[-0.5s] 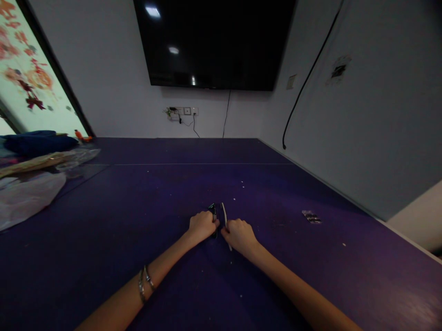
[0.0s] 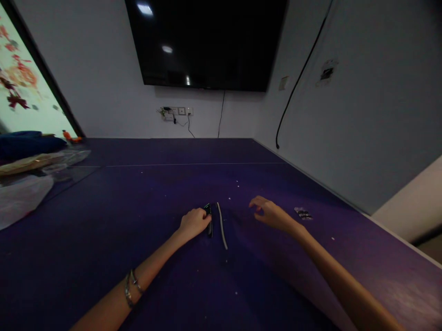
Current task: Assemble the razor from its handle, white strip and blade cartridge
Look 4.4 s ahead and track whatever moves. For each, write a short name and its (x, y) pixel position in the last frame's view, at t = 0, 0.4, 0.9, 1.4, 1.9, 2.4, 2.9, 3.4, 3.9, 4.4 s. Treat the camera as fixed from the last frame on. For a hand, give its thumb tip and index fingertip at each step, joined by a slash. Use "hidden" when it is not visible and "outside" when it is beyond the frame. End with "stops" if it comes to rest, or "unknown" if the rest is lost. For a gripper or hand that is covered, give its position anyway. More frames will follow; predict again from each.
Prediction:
clear pack of blade cartridges: (303, 213) (303, 213) (304, 214) (250, 213) (234, 214) stops
left hand: (210, 215)/(206, 223) (211, 211)/(206, 221) (204, 210)/(199, 220) (199, 207)/(196, 215) (193, 206)/(192, 212) (193, 206)/(192, 214) (192, 205)/(191, 212) (186, 205)/(185, 202) stops
right hand: (257, 215)/(250, 209) (313, 220)/(298, 209) (308, 218)/(297, 210) (255, 218)/(245, 209) (238, 221)/(228, 212) (237, 221)/(228, 210) (235, 220)/(230, 207) (241, 223)/(237, 208) (239, 221)/(235, 208) (238, 220)/(233, 203)

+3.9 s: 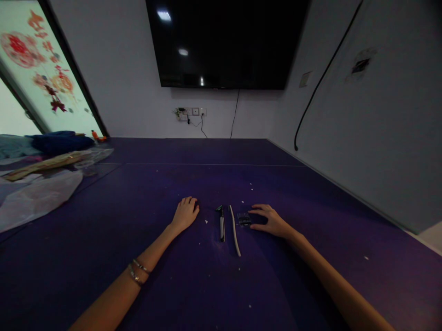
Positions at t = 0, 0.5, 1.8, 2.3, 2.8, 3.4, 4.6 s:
black and silver razor handle: (222, 225) (222, 225) (222, 225) (222, 225) (221, 227) (199, 210) (198, 211)
dark razor head cartridge: (220, 208) (220, 208) (220, 208) (220, 208) (222, 208) (207, 200) (204, 199)
left hand: (197, 206)/(197, 202) (197, 206)/(198, 202) (197, 206)/(195, 199) (220, 213)/(214, 217) (225, 215)/(220, 218) (205, 200)/(210, 206) (202, 197)/(200, 209)
right hand: (253, 226)/(248, 212) (252, 225)/(247, 207) (265, 211)/(260, 204) stops

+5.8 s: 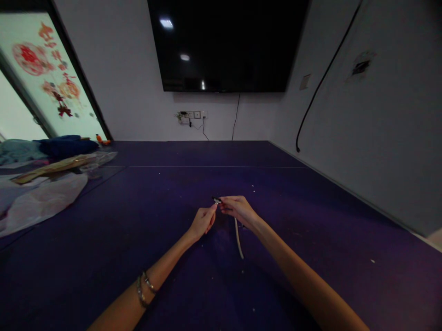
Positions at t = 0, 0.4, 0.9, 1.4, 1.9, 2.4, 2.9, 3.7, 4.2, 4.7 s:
black and silver razor handle: (212, 212) (212, 211) (208, 206) (204, 202) (205, 203) (207, 205) (220, 199) (226, 213) (227, 215) (230, 216)
long white strip: (237, 234) (237, 234) (237, 234) (237, 234) (237, 234) (238, 232) (255, 192) (256, 205) (257, 208) (255, 204)
left hand: (215, 205)/(213, 225) (214, 205)/(212, 223) (210, 200)/(208, 218) (204, 194)/(205, 211) (205, 195)/(211, 210) (207, 198)/(213, 210) (229, 202)/(228, 201) (234, 216)/(234, 215) (237, 219)/(237, 217) (238, 220)/(237, 219)
right hand: (222, 199)/(219, 200) (221, 198)/(217, 198) (224, 196)/(220, 196) (214, 203)/(211, 203) (231, 207)/(228, 201) (236, 229)/(231, 214) (257, 197)/(250, 191) (260, 207)/(252, 204) stops

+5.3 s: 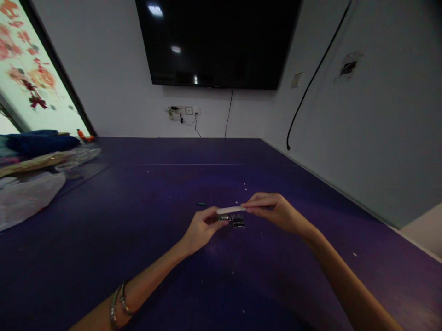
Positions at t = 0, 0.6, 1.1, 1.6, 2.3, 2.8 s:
black and silver razor handle: (220, 218) (220, 219) (218, 216) (217, 215) (215, 205) (216, 205)
long white strip: (244, 209) (247, 211) (247, 207) (248, 211) (249, 209) (243, 232)
left hand: (229, 222)/(228, 220) (229, 224)/(229, 222) (227, 220)/(226, 218) (227, 221)/(226, 217) (217, 208)/(223, 210) (219, 210)/(221, 210)
right hand: (250, 211)/(241, 207) (253, 213)/(244, 209) (252, 211)/(244, 207) (251, 214)/(244, 211) (244, 204)/(238, 193) (239, 222)/(234, 207)

